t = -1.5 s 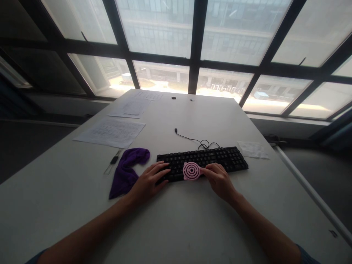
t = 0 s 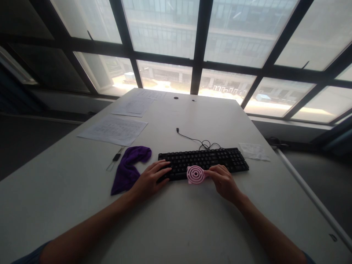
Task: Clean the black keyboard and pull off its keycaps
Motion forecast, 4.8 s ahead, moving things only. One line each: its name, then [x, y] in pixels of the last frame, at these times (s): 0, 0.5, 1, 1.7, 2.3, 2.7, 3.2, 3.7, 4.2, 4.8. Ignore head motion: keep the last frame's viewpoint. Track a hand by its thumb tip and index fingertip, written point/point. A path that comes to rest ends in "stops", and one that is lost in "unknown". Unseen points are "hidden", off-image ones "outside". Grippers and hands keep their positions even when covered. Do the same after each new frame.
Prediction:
pink hairbrush: [197, 175] [209, 160] [203, 163] [202, 164] [199, 166] [208, 159] [202, 167] [204, 165] [202, 156] [213, 150]
right hand: [212, 175]/[203, 172] [219, 167]/[213, 161] [215, 170]/[209, 164] [215, 169]/[209, 163] [213, 171]/[206, 167] [218, 165]/[214, 160] [215, 169]/[208, 167] [218, 166]/[212, 164] [214, 162]/[208, 159] [221, 155]/[217, 153]

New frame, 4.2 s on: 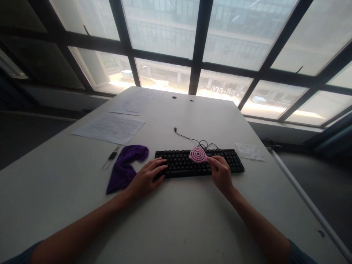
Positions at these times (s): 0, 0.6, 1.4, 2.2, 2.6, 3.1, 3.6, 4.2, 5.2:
pink hairbrush: [200, 155] [210, 150] [204, 153] [207, 152] [209, 153] [214, 162] [208, 166] [217, 166] [213, 163]
right hand: [211, 162]/[205, 158] [218, 155]/[214, 153] [215, 158]/[210, 155] [217, 157]/[213, 154] [220, 160]/[215, 157] [225, 167]/[220, 162] [220, 171]/[214, 166] [230, 169]/[223, 165] [225, 169]/[220, 165]

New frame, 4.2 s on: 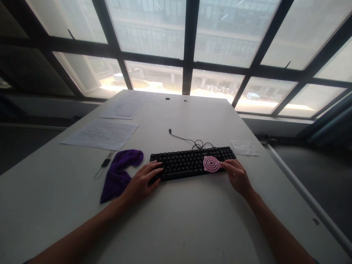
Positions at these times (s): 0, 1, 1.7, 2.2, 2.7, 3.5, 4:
pink hairbrush: [213, 164] [209, 162] [212, 158] [212, 160] [204, 168] [220, 155] [224, 160]
black keyboard: [195, 163] [195, 163] [195, 165] [195, 165] [197, 170] stops
left hand: [159, 179]/[164, 170] [158, 179]/[163, 170] [162, 184]/[163, 176] [162, 184]/[163, 176] [161, 187]/[165, 178] [162, 186]/[168, 174] [160, 184]/[167, 173]
right hand: [226, 167]/[219, 164] [221, 167]/[216, 164] [222, 165]/[218, 163] [222, 167]/[218, 164] [218, 173]/[210, 169] [229, 163]/[224, 158] [233, 169]/[228, 163]

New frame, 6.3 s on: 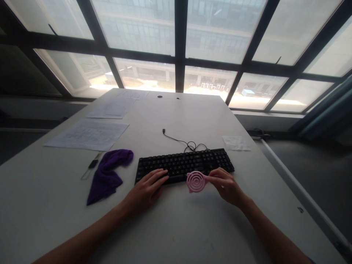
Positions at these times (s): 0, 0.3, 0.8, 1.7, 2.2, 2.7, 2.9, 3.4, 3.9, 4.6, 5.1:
pink hairbrush: [198, 181] [197, 183] [198, 175] [200, 178] [213, 170] [219, 168] [216, 169] [228, 159] [226, 159] [226, 159] [226, 167]
right hand: [213, 180]/[203, 177] [212, 181]/[202, 179] [214, 178]/[205, 173] [216, 178]/[207, 175] [225, 173]/[219, 169] [230, 171]/[223, 167] [228, 171]/[222, 167] [237, 165]/[232, 161] [236, 163]/[231, 160] [236, 163]/[232, 160] [237, 168]/[233, 166]

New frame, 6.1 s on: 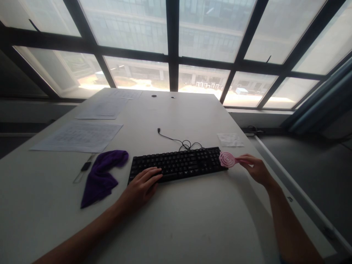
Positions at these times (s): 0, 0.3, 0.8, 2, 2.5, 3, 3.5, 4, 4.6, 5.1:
pink hairbrush: [229, 160] [229, 160] [225, 154] [241, 144] [237, 146] stops
purple cloth: [101, 176] [101, 176] [101, 176] [101, 176] [101, 176] [105, 174] [115, 168] [164, 163] [181, 157] [149, 161]
left hand: [156, 184]/[163, 177] [155, 183]/[163, 177] [156, 184]/[163, 177] [153, 183]/[161, 178] [142, 177]/[150, 168] [108, 168]/[109, 163] [108, 156]/[116, 154] [134, 164]/[140, 163] [133, 171]/[137, 164] [132, 170]/[138, 164]
right hand: [238, 162]/[234, 159] [239, 162]/[235, 160] [234, 158]/[231, 156] [242, 149]/[243, 149] [244, 148]/[249, 146] [232, 146]/[230, 141] [179, 150]/[177, 138] [164, 156]/[166, 152] [180, 152]/[181, 150] [154, 163]/[145, 157]

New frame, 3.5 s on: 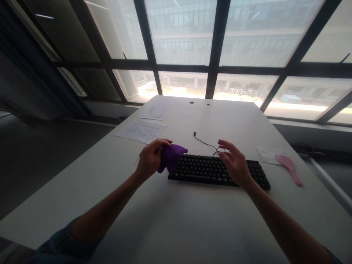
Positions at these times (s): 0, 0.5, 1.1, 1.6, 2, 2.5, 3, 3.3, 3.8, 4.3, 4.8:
purple cloth: [170, 156] [204, 162] [217, 160] [189, 158] [181, 165] [183, 172] [183, 178] [186, 192] [187, 174] [180, 184] [159, 167]
left hand: [166, 147]/[170, 146] [180, 157]/[183, 157] [174, 163]/[177, 158] [173, 162]/[178, 158] [174, 164]/[179, 162] [175, 167]/[179, 167] [175, 168]/[181, 169] [175, 169]/[180, 169] [175, 168]/[180, 169] [174, 165]/[179, 165] [161, 159]/[164, 152]
right hand: [220, 153]/[218, 142] [205, 156]/[205, 153] [217, 155]/[217, 153] [192, 160]/[186, 153] [183, 171]/[172, 165] [185, 177]/[174, 170] [190, 186]/[175, 180] [191, 201]/[177, 198] [192, 179]/[180, 169] [186, 189]/[175, 181] [194, 173]/[189, 167]

